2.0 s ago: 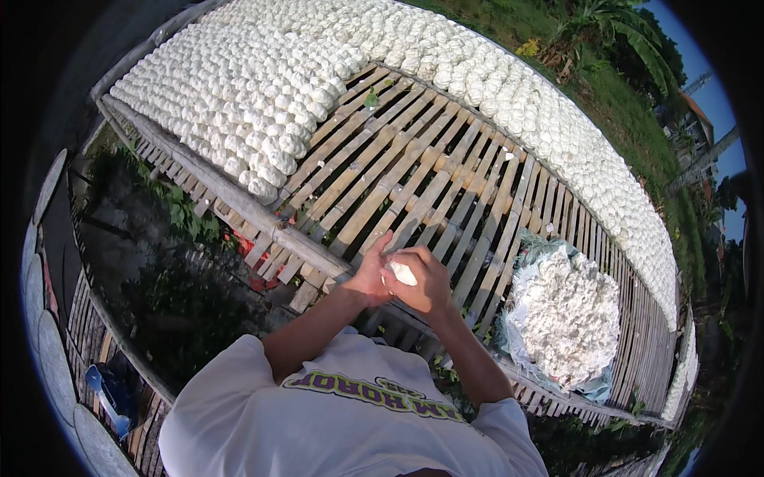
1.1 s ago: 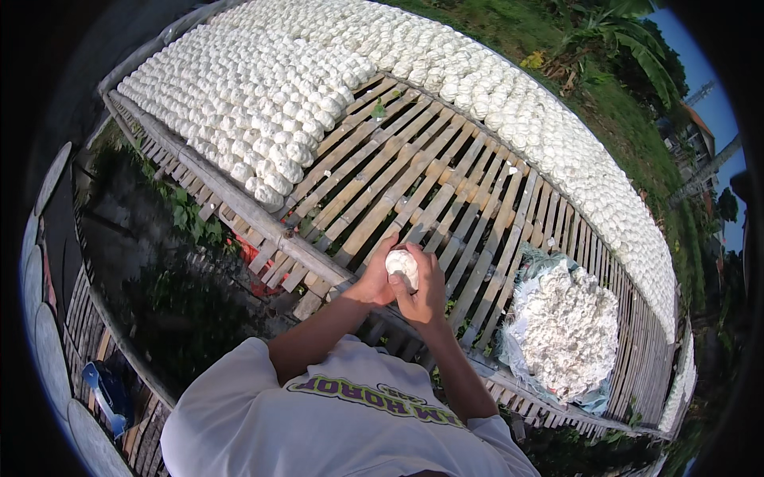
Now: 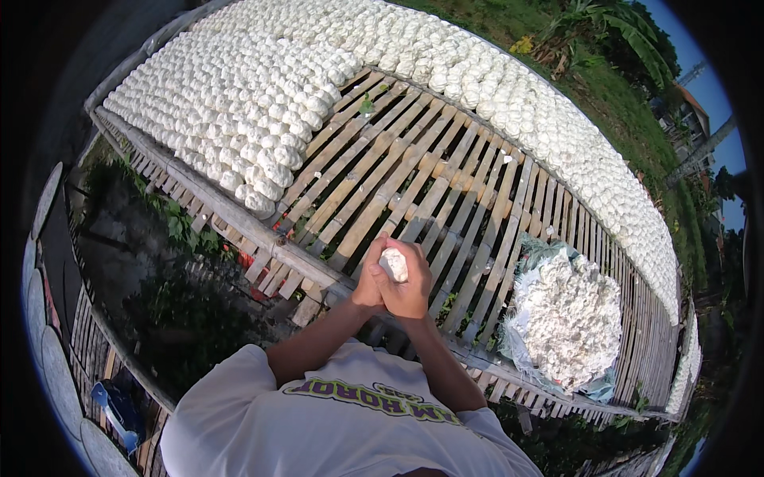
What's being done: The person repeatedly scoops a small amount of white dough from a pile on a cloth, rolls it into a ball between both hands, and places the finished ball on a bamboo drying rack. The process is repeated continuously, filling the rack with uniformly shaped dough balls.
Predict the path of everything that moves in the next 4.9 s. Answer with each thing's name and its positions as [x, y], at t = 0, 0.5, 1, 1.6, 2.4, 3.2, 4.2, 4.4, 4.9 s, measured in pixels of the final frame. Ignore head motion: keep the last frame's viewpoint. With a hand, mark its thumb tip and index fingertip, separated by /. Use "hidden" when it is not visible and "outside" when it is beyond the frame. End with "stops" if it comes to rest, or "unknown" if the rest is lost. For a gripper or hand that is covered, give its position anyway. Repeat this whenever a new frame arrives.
white dough ball: [394, 265] [400, 271] [412, 263] [375, 251] [371, 118] [338, 78] hidden hidden hidden
left hand: [376, 232]/[402, 238] [389, 234]/[417, 250] [375, 227]/[407, 235] [366, 232]/[386, 238] [323, 256]/[314, 245] [322, 262]/[315, 255] [422, 311]/[422, 307] [436, 314]/[435, 310] [511, 318]/[507, 317]
right hand: [380, 263]/[399, 240] [375, 273]/[396, 244] [381, 263]/[408, 240] [360, 263]/[387, 224] [372, 113]/[379, 115] [378, 140]/[375, 137] [578, 321]/[598, 316] [575, 322]/[592, 316] [609, 319]/[613, 322]

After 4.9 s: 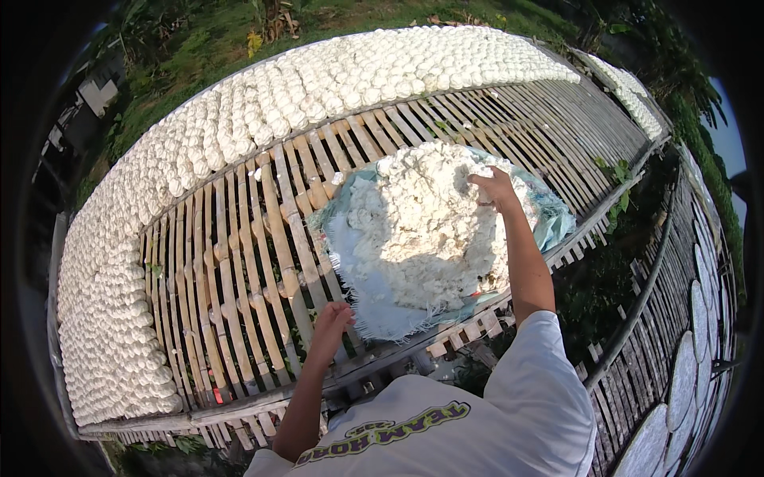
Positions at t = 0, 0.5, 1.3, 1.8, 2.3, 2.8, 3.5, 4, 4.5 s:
white dough ball: [481, 179] [399, 271] [384, 275] [395, 254] [414, 271] [398, 259] [396, 275] [400, 271] [399, 281]
left hand: [346, 310]/[348, 309] [392, 245]/[411, 252] [372, 256]/[383, 257] [379, 232]/[398, 234] [410, 247]/[414, 250] [382, 228]/[407, 229] [376, 238]/[388, 257] [369, 245]/[395, 255] [360, 251]/[391, 255]
right hand: [467, 177]/[485, 168] [398, 276]/[399, 254] [435, 206]/[435, 185] [459, 187]/[460, 185] [417, 261]/[418, 243] [436, 195]/[438, 174] [392, 259]/[386, 247] [386, 270]/[391, 250] [405, 258]/[403, 259]

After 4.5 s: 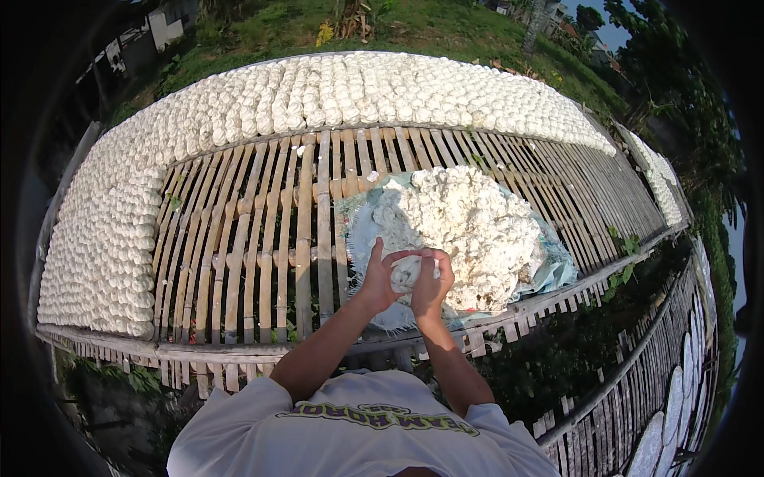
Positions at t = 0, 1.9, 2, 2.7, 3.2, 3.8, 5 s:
white dough ball: [407, 274] [389, 296] [391, 297] [381, 298] [385, 298] [341, 302] [200, 330]
left hand: [381, 236]/[405, 252] [381, 257]/[408, 267] [385, 260]/[410, 270] [369, 257]/[396, 271] [362, 259]/[387, 271] [326, 265]/[357, 273] [190, 302]/[210, 301]
right hand: [420, 253]/[418, 254] [376, 299]/[386, 273] [376, 300]/[384, 273] [372, 301]/[386, 270] [380, 290]/[387, 268] [331, 302]/[341, 275] [187, 342]/[181, 311]

